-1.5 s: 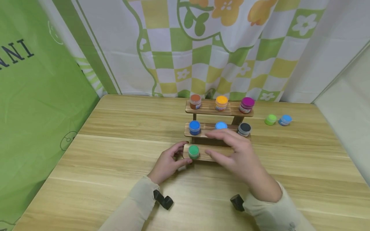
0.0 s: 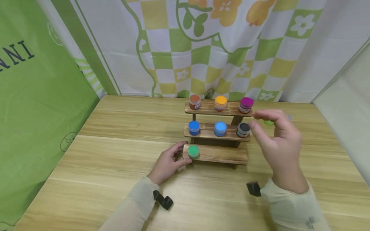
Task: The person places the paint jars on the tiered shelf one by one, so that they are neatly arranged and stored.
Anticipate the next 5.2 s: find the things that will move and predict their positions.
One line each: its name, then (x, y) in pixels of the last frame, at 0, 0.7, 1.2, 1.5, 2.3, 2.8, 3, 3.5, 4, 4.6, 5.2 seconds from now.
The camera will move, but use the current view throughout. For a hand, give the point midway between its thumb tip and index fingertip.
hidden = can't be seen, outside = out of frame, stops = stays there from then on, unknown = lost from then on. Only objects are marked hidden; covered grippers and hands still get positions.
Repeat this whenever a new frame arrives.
right hand: (255, 119) (276, 110) (287, 112) (289, 114) (285, 120) (283, 123) (284, 123) (287, 121) stops

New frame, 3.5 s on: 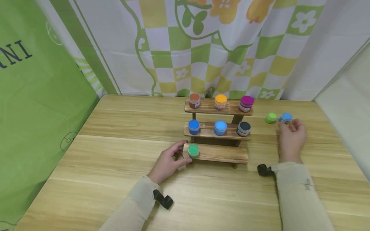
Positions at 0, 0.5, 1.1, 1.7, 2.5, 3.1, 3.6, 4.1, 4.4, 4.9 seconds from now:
light blue paint jar: (286, 119) (286, 119) (285, 118) (285, 120) (286, 126) (295, 114) (293, 108) (280, 112) (272, 114) (259, 120)
right hand: (288, 120) (289, 116) (289, 115) (287, 118) (288, 123) (296, 113) (296, 107) (284, 110) (277, 113) (263, 121)

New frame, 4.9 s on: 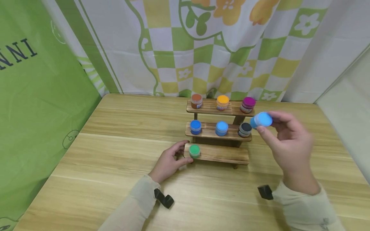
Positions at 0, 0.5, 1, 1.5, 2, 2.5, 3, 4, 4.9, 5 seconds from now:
light blue paint jar: (261, 121) (244, 131) (229, 143) (222, 150) (219, 152) stops
right hand: (265, 122) (247, 132) (231, 143) (224, 150) (221, 152) (221, 153) (221, 152) (229, 148) (248, 141) (250, 139)

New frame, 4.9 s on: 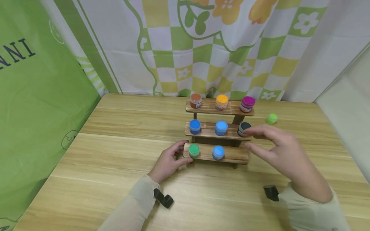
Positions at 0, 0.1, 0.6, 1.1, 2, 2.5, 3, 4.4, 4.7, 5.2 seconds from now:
right hand: (247, 140) (249, 139) (257, 131) (265, 120) (269, 116) (273, 117) (278, 119) (276, 118) stops

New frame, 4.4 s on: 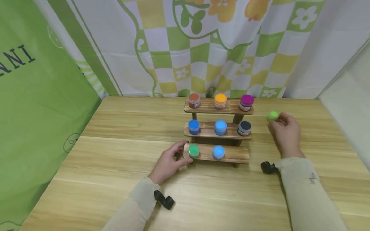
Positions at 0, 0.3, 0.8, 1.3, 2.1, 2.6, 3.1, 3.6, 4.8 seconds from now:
lime green paint jar: (273, 116) (273, 116) (273, 117) (271, 121) (265, 132) (260, 142) (255, 148) (248, 150) (243, 152)
right hand: (276, 115) (276, 114) (275, 115) (272, 118) (268, 130) (263, 141) (259, 147) (250, 151) (254, 148)

